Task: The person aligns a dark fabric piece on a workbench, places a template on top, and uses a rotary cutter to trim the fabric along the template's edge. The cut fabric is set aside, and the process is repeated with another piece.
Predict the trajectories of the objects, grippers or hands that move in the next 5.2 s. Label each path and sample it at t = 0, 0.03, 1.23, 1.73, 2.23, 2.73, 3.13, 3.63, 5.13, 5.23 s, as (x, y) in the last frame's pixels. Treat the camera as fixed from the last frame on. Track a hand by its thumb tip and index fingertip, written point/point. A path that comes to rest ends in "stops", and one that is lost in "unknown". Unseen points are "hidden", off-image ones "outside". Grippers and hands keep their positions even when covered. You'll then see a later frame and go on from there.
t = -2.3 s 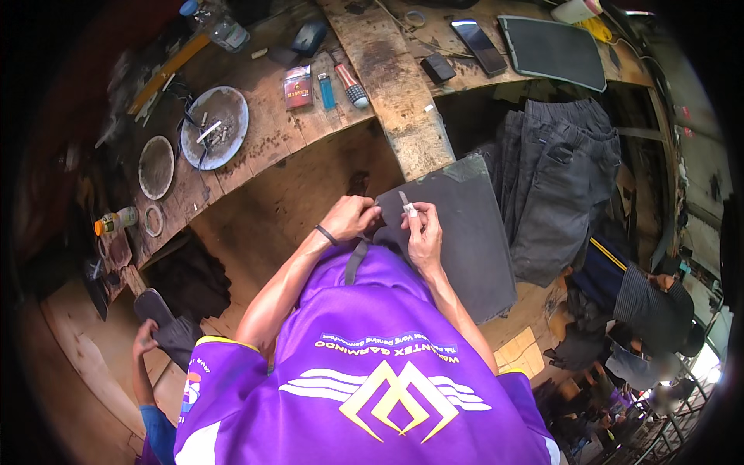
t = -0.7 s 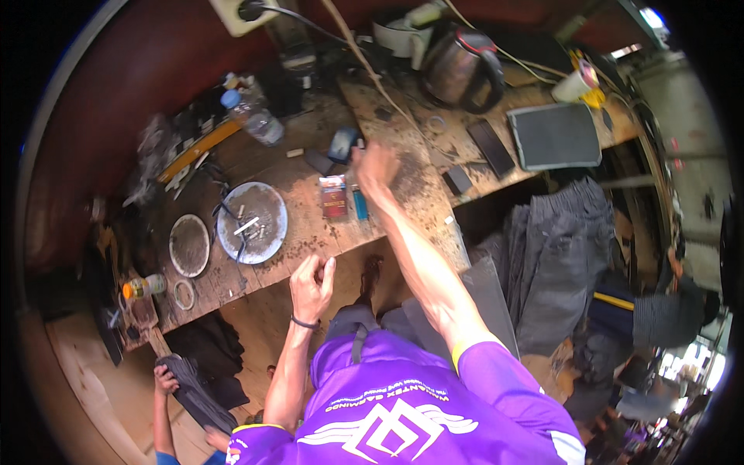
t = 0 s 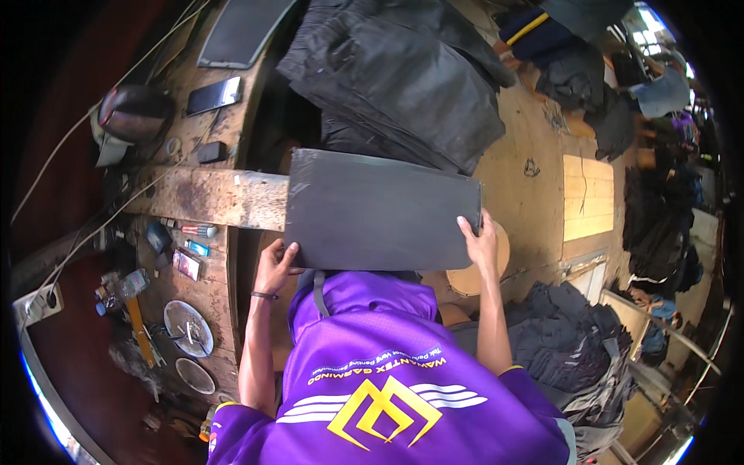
dark board with taped ends: (384, 213) (385, 213) (363, 155) (386, 157) (382, 194) (377, 195) (380, 201) stops
left hand: (297, 242)/(298, 247) (295, 242)/(297, 247) (283, 161)/(280, 147) (252, 149)/(255, 138) (315, 184)/(313, 170) (313, 187)/(294, 172) (309, 187)/(282, 169) (308, 195)/(280, 188) unknown
right hand: (461, 220)/(480, 207) (459, 222)/(479, 208) (492, 221)/(507, 207) (487, 215)/(500, 202) (474, 233)/(475, 231) (473, 226)/(479, 232) (468, 227)/(473, 234) (469, 232)/(470, 237) (471, 223)/(473, 226) (468, 225)/(470, 231)

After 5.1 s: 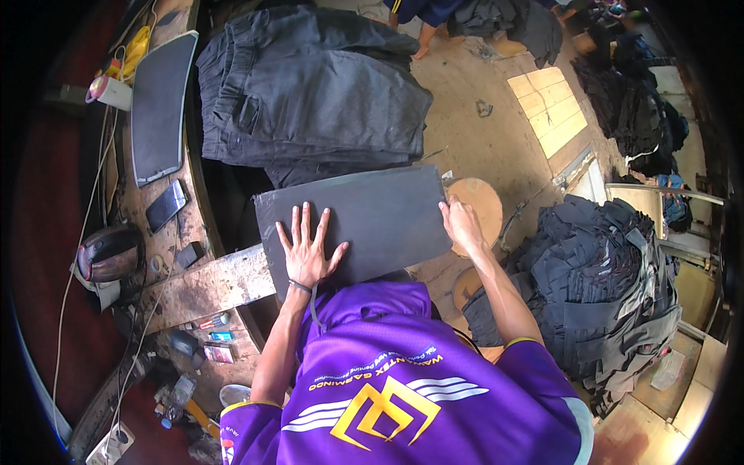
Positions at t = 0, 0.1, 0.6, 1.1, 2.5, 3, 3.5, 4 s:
dark grey shorts: (314, 91) (314, 91) (314, 91) (314, 91) (314, 91) (332, 85) (493, 172) (485, 255)
right hand: (445, 202)/(448, 203) (443, 205)/(449, 208) (443, 203)/(450, 206) (406, 195)/(405, 191) (277, 137)/(281, 113) (396, 118)/(412, 81) (568, 172)/(563, 166) (507, 219)/(511, 215)

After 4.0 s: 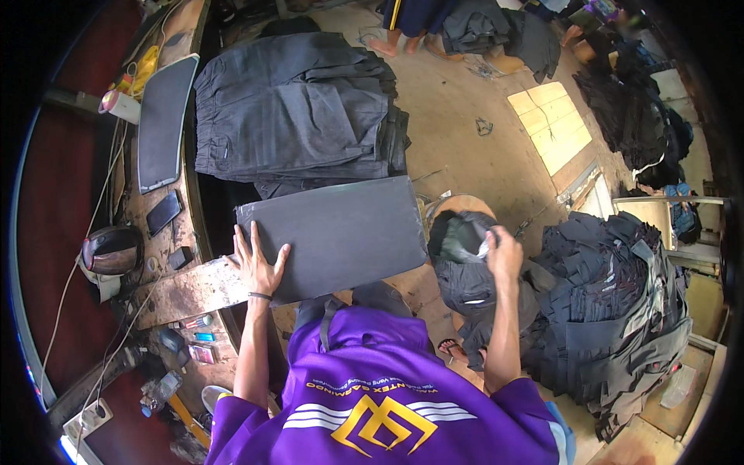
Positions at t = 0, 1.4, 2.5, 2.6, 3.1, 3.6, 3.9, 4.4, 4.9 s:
dark board with taped ends: (334, 238) (305, 243) hidden hidden hidden hidden hidden (287, 244) (312, 243)
dark grey shorts: (477, 273) (399, 224) (338, 232) (337, 234) (334, 232) (337, 229) (344, 231) (391, 227) (387, 219)
left hand: (286, 247)/(252, 222) (294, 249)/(263, 224) (243, 236)/(237, 244) (239, 234)/(232, 241) (243, 231)/(229, 238) (239, 236)/(232, 237) (259, 242)/(274, 241) (262, 239)/(273, 236) (258, 238)/(268, 238)
right hand: (490, 232)/(495, 228) (331, 265)/(336, 256) (376, 204)/(393, 181) (369, 214)/(383, 190) (356, 208)/(368, 178) (354, 206)/(371, 170) (408, 192)/(440, 185) (486, 186)/(489, 196) (364, 237)/(373, 208)

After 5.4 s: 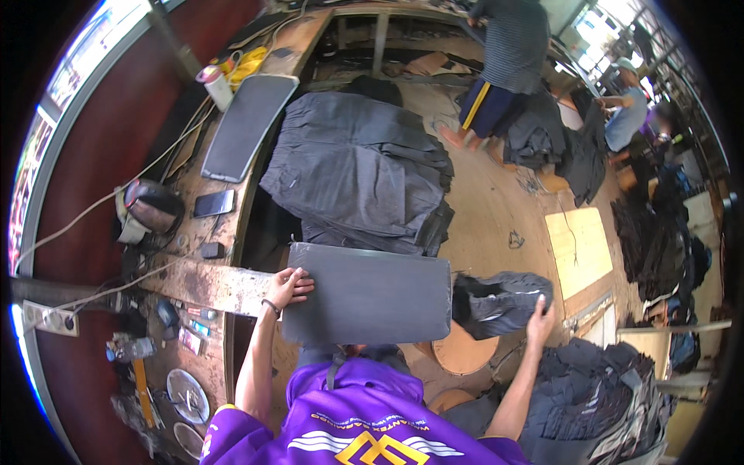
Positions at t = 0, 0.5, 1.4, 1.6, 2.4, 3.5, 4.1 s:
dark board with pale rim: (248, 127) (248, 127) (248, 127) (248, 127) (250, 125) (166, 120) (161, 118)
dark grey shorts: (502, 302) (478, 160) (298, 146) stops
left hand: (300, 268)/(305, 275) (312, 271)/(318, 276) (275, 237)/(282, 236) (254, 191)/(257, 193) (238, 137)/(233, 141) (146, 133)/(136, 134) (142, 127)/(139, 133)
right hand: (540, 295)/(548, 294) (530, 97)/(535, 76) (337, 269)/(350, 250) (339, 269)/(355, 252) (339, 275)/(357, 259) stops

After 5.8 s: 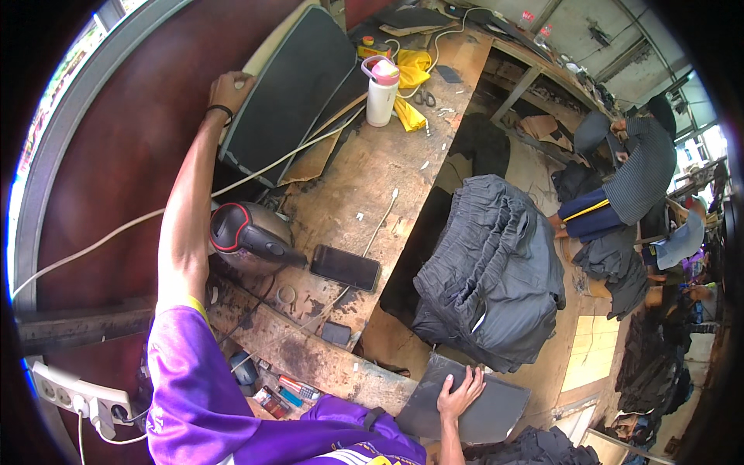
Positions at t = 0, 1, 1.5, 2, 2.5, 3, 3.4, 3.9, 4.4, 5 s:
dark board with taped ends: (467, 402) (467, 402) (462, 392) (304, 431) (431, 406) (431, 388) (430, 384) (432, 394) (430, 393) (437, 391)
pale wooden board: (270, 49) (566, 337) (565, 384) (443, 395) (406, 380) (366, 362) (370, 364) (390, 367) (394, 369) (409, 371)
left hand: (251, 79)/(246, 76) (479, 383)/(493, 376) (427, 366)/(412, 357) (177, 433)/(176, 413) (379, 360)/(366, 354) (358, 374)/(347, 362) (367, 379)/(357, 361) (384, 377)/(370, 360) (379, 365)/(363, 342) (390, 359)/(383, 339)

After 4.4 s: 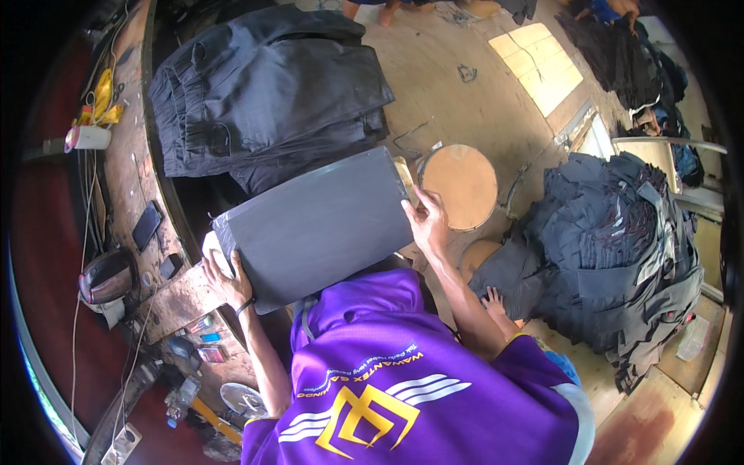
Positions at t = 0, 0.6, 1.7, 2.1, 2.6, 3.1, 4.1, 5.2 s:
dark board with taped ends: (316, 228) (321, 218) (327, 217) (326, 214) (326, 213) (330, 212) (335, 198) (262, 243)
pale wooden board: (214, 249) (218, 239) (229, 218) (228, 218) (231, 215) (238, 212) (214, 250) (215, 258)
red utility cutter: (202, 324) (202, 324) (202, 324) (202, 324) (202, 324) (202, 324) (202, 324) (245, 271)
left hand: (235, 252)/(206, 251) (233, 241)/(214, 234) (224, 240)/(212, 244) stops
right hand: (405, 203)/(416, 188) (400, 198)/(410, 182) (401, 205)/(407, 196) (403, 203)/(408, 194) (402, 198)/(406, 190) (401, 209)/(408, 199) (438, 186)/(446, 177) (236, 292)/(235, 277)

